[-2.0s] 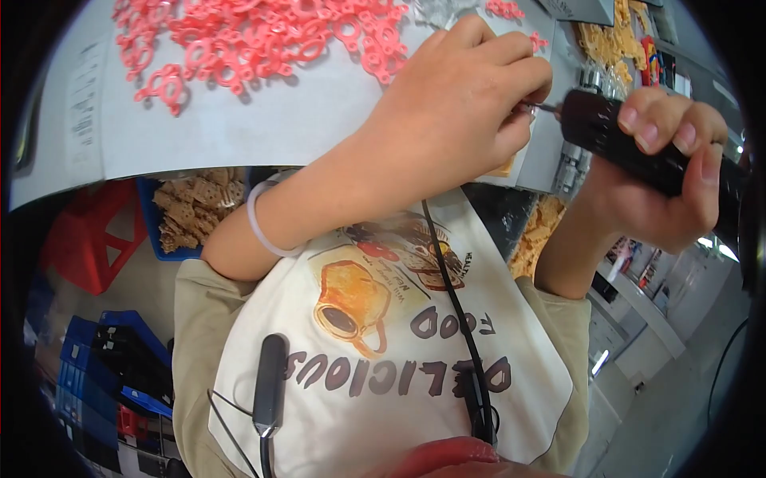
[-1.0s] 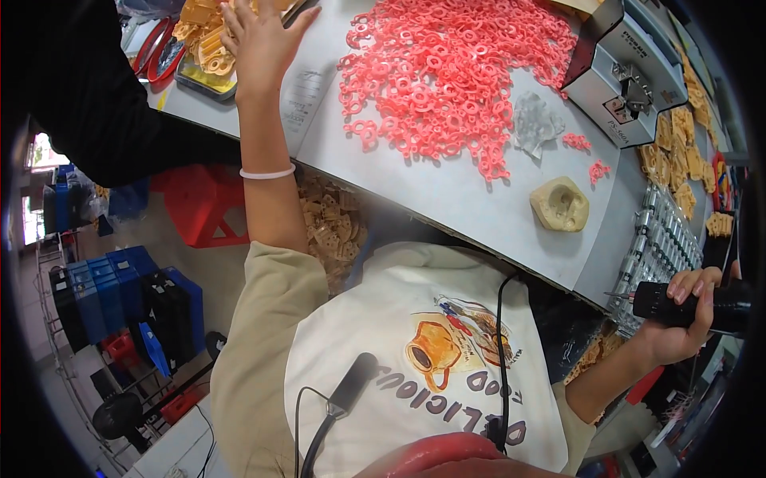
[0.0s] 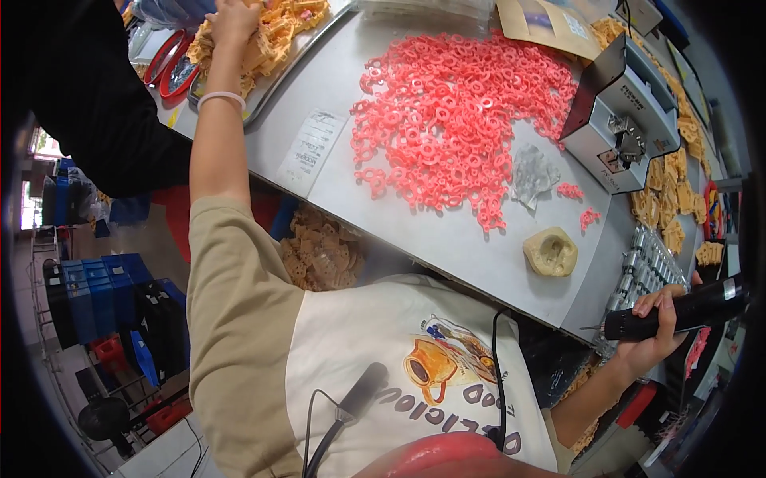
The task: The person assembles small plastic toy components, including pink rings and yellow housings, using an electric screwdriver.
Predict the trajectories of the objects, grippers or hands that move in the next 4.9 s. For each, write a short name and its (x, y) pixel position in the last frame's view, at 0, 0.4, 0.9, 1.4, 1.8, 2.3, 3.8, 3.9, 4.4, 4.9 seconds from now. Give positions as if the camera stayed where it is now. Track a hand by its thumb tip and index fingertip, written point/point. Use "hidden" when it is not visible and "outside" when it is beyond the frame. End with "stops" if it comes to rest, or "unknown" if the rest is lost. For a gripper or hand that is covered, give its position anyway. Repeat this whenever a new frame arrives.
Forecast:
black electric screwdriver: (676, 311) (648, 260) (604, 246) (587, 260) stops
yellow plastic housing: hidden hidden hidden hidden (657, 152) (651, 248) (530, 271) (535, 272) stops
left hand: (250, 2)/outside (283, 32)/(278, 18) (283, 28)/(276, 15) (401, 195)/(411, 168) (423, 234)/(435, 222) (469, 236)/(481, 217) (506, 297)/(562, 251) (510, 298)/(566, 252) (527, 301)/(564, 247) (524, 300)/(560, 246)
right hand: (667, 299)/(693, 270) (645, 252)/(673, 239) (608, 262)/(622, 234) (680, 172)/(690, 161) (656, 154)/(663, 141) (671, 259)/(667, 223) (594, 277)/(590, 241) (654, 293)/(658, 265) (674, 333)/(680, 318) (665, 330)/(675, 327)

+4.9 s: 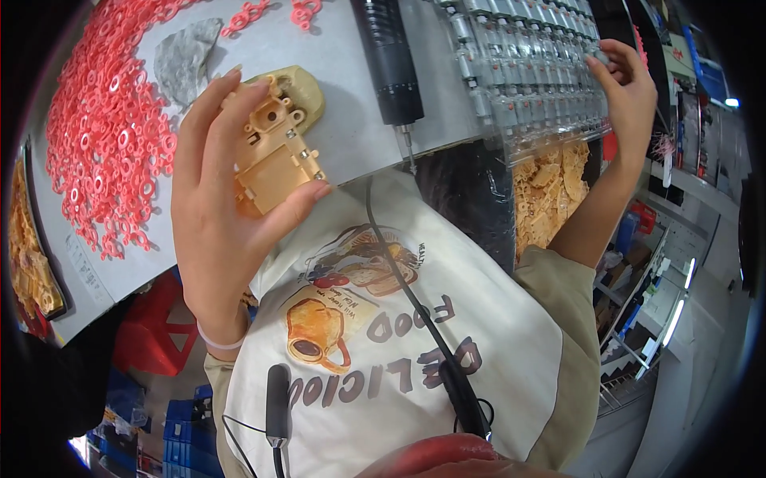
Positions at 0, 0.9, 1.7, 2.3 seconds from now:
small silver motor: (601, 60) (282, 107) (280, 111) (281, 116)
pink plastic ring: hidden hidden (245, 0) outside
left hand: (304, 185)/(265, 89) (330, 184)/(245, 59) (327, 181)/(241, 66) (328, 183)/(247, 70)
right hand: (586, 56)/(598, 47) (279, 17)/outside (251, 5)/(237, 4) outside

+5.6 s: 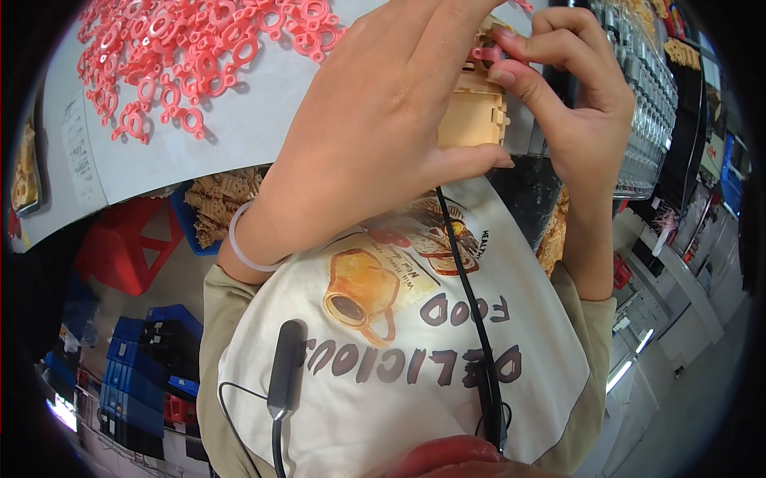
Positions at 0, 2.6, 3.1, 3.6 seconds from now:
black electric screwdriver: (560, 86) hidden hidden (679, 112)
yellow plastic housing: (475, 105) (499, 122) (486, 119) (489, 119)
small silver motor: (485, 60) hidden (504, 60) (505, 59)
pink plastic ring: (486, 54) hidden (500, 62) (503, 62)
left hand: (488, 144)/(531, 7) (488, 75)/(506, 52) (489, 80)/(508, 59) (495, 70)/(515, 51)

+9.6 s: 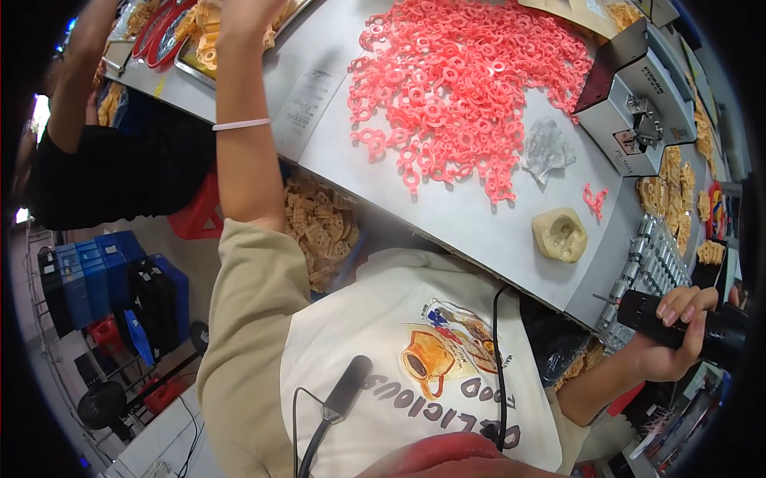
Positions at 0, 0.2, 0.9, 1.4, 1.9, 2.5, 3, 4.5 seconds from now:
black electric screwdriver: (682, 325) (678, 319) (621, 245) (617, 237) stops
yellow plastic housing: hidden hidden hidden hidden hidden hidden (688, 163) (530, 296)
bunch of yellow plastic housings: hidden hidden hidden (701, 114) (637, 33) (686, 148) (676, 175) hidden
left hand: outside (289, 9)/outside (436, 169)/(458, 130) (455, 198)/(476, 182) (439, 228)/(457, 214) (446, 213)/(465, 202) (445, 207)/(463, 199) (535, 257)/(549, 258)
right hand: (696, 320)/(718, 276) (692, 313)/(718, 268) (603, 246)/(645, 213) (695, 133)/(703, 126) (637, 44)/(638, 27) (678, 162)/(686, 135) (692, 170)/(691, 155) (551, 290)/(551, 277)

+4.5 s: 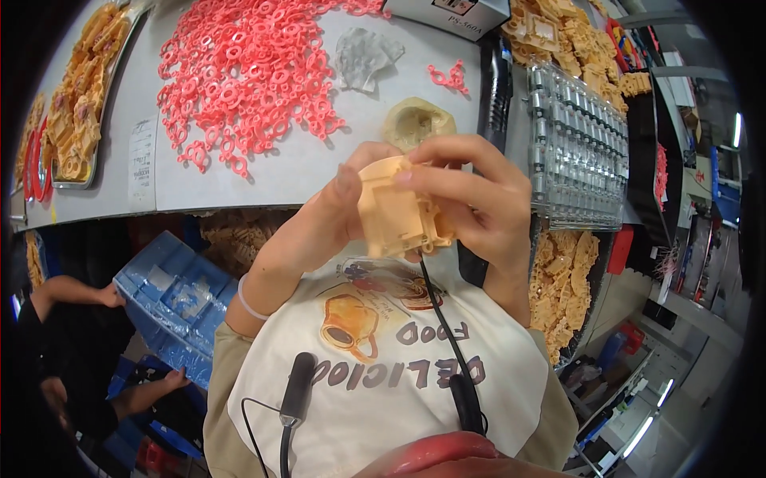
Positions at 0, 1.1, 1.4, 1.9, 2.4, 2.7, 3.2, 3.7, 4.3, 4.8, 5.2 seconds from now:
yellow plastic housing: (401, 209) (424, 148) (413, 152) (416, 155) (419, 160) (424, 158) (426, 159) (421, 159) (414, 161) (432, 172) (436, 170)
small silver motor: hidden hidden hidden (578, 123) (426, 134) (429, 131) (431, 132) (423, 129) hidden hidden hidden
pink plastic ring: hidden hidden hidden hidden hidden hidden (438, 83) (423, 134) (443, 136) (459, 138) (485, 108)
left hand: (351, 166)/(412, 157) (429, 195)/(454, 96) (419, 192)/(435, 103) (428, 207)/(432, 102) (443, 203)/(445, 91) (431, 198)/(427, 90) (430, 196)/(432, 93) (439, 197)/(441, 92) (438, 189)/(430, 86) (434, 179)/(416, 92) (442, 182)/(420, 103)
right hand: (434, 190)/(414, 177) (489, 139)/(500, 110) (569, 146)/(567, 116) (573, 129)/(584, 109) (440, 141)/(436, 123) (464, 119)/(453, 100) (444, 79)/(446, 71) (459, 126)/(438, 110) (442, 131)/(416, 120) (471, 129)/(452, 119) (493, 109)/(483, 95)

